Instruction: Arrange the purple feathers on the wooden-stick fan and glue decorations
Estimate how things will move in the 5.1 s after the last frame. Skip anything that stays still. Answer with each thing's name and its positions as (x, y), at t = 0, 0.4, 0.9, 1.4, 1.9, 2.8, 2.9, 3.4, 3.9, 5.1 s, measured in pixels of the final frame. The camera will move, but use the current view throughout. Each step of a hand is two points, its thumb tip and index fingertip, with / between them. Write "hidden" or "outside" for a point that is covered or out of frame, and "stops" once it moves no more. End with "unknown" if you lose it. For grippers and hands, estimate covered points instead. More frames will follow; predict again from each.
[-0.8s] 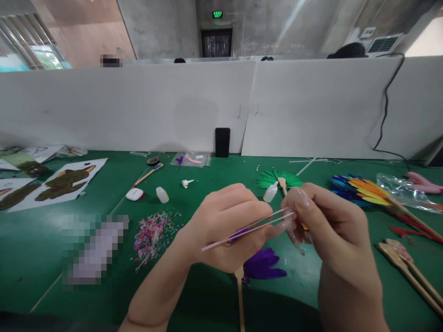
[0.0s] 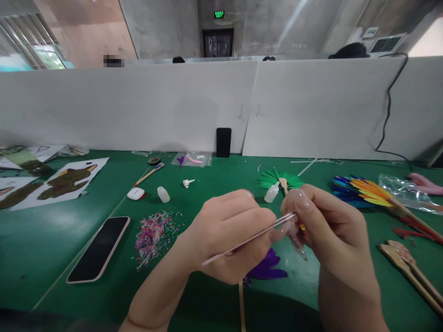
pink tweezers: (249, 240) (248, 252) (253, 247) (257, 251) (253, 262) (261, 249) (260, 247) (260, 249) (258, 247) (254, 237)
left hand: (278, 230)/(273, 239) (282, 236)/(280, 250) (273, 231)/(275, 241) (275, 233)/(277, 242) (282, 244)/(277, 251) (273, 226)/(275, 242) (273, 227)/(275, 241) (270, 218)/(273, 235) (274, 226)/(277, 235) (281, 227)/(277, 243)
right hand: (292, 198)/(291, 228) (295, 198)/(294, 231) (294, 200)/(287, 225) (296, 199)/(286, 222) (300, 191)/(297, 225) (289, 197)/(287, 219) (290, 196)/(288, 219) (300, 196)/(292, 218) (296, 196)/(288, 216) (300, 199)/(289, 224)

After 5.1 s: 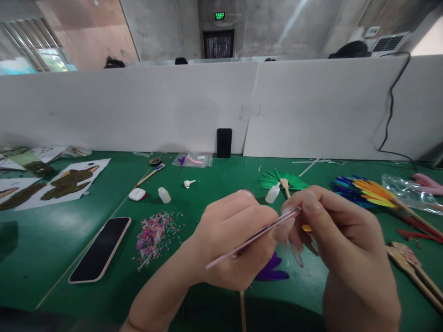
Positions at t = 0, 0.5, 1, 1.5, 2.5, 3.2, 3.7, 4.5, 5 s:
pink tweezers: (253, 238) (248, 234) (257, 244) (256, 247) (258, 256) (257, 257) (257, 263) stops
left hand: (281, 227)/(277, 244) (280, 222)/(275, 238) (278, 229)/(279, 240) (278, 233)/(282, 241) (279, 239)/(278, 248) (288, 251)/(284, 256) (284, 247)/(281, 255) (291, 249)/(279, 255) (286, 249)/(282, 253)
right hand: (300, 200)/(288, 224) (303, 196)/(297, 227) (299, 200)/(295, 229) (295, 203)/(298, 236) (300, 207)/(310, 247) (304, 208)/(316, 251) (297, 212)/(309, 252) (302, 212)/(314, 255) (301, 214)/(314, 256)

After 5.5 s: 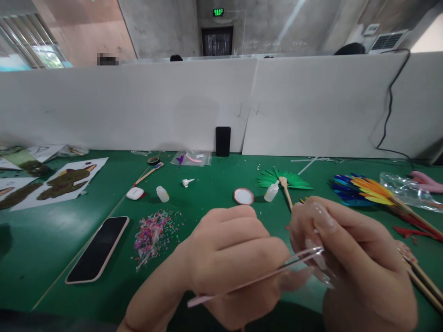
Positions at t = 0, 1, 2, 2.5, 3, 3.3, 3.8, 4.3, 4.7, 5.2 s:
pink tweezers: (257, 278) (258, 280) (271, 275) (268, 274) (263, 272) (258, 271) (250, 247) (246, 237) (243, 229) (238, 230)
left hand: (297, 265)/(283, 267) (289, 250)/(282, 263) (287, 250)/(281, 253) (284, 248)/(280, 251) (278, 242)/(278, 255) (286, 245)/(277, 254) (285, 238)/(280, 256) (282, 233)/(278, 252) (275, 225)/(274, 250) (273, 227)/(272, 249)
right hand: (308, 211)/(316, 257) (311, 216)/(310, 250) (305, 209)/(303, 237) (302, 207)/(300, 236) (306, 205)/(301, 238) (305, 203)/(305, 243) (303, 211)/(298, 245) (305, 205)/(296, 227) (303, 208)/(290, 224) (308, 204)/(296, 230)

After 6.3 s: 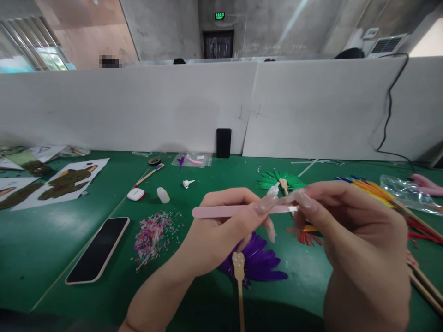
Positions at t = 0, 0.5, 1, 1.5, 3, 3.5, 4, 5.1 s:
pink tweezers: (245, 211) (218, 192) (222, 193) (224, 193) (229, 195) (225, 192) (191, 182) (158, 181)
left hand: (275, 199)/(268, 231) (245, 176)/(244, 206) (249, 178)/(246, 209) (247, 179)/(245, 207) (254, 191)/(236, 222) (250, 182)/(234, 219) (208, 163)/(213, 204) (180, 169)/(182, 195)
right hand: (295, 197)/(294, 200) (234, 209)/(236, 209) unknown

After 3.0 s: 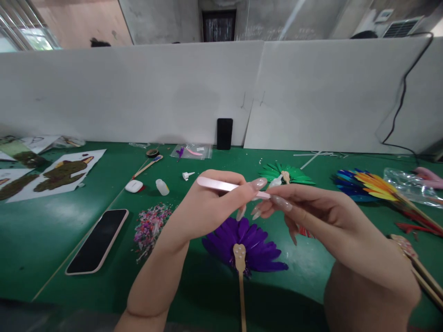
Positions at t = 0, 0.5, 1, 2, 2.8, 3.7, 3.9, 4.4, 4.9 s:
pink tweezers: (234, 188) (230, 184) (191, 172) (153, 172) (226, 194) (226, 191) (226, 191) (227, 190) (204, 167)
left hand: (262, 183)/(242, 217) (258, 173)/(240, 214) (211, 151)/(217, 198) (178, 157)/(181, 187) (239, 199)/(230, 210) (238, 195)/(230, 207) (238, 197)/(230, 207) (240, 195)/(232, 208) (217, 166)/(211, 184)
right hand: (275, 201)/(260, 195) (278, 193)/(265, 192) (255, 190)/(240, 191) (162, 235)/(152, 234) (263, 191)/(264, 205) (281, 185)/(276, 199) (269, 191)/(273, 204) (257, 205)/(262, 200) (213, 209)/(220, 217)

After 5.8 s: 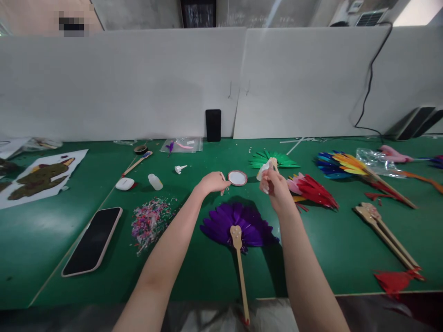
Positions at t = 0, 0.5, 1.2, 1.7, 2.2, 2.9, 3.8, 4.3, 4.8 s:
pink tweezers: (219, 180) (223, 181) (222, 180) (225, 172) (225, 170) (226, 169) (230, 167) (233, 164) (223, 170)
small white glue bottle with nozzle: (263, 172) (263, 172) (263, 172) (263, 172) (263, 172) (263, 172) (263, 172) (264, 169) (261, 158)
left hand: (229, 183)/(223, 195) (232, 186)/(226, 196) (229, 185)/(227, 195) (235, 175)/(226, 184) (235, 171)/(226, 180) (236, 168)/(227, 180) (242, 166)/(237, 177) (242, 162)/(242, 174) (229, 163)/(230, 174)
right hand: (268, 166)/(261, 178) (256, 169)/(253, 180) (247, 175)/(247, 185) (235, 184)/(236, 185) (237, 179)/(240, 181) (238, 179)/(240, 179) (244, 176)/(245, 177) (258, 172)/(271, 164) (263, 158)/(257, 158)

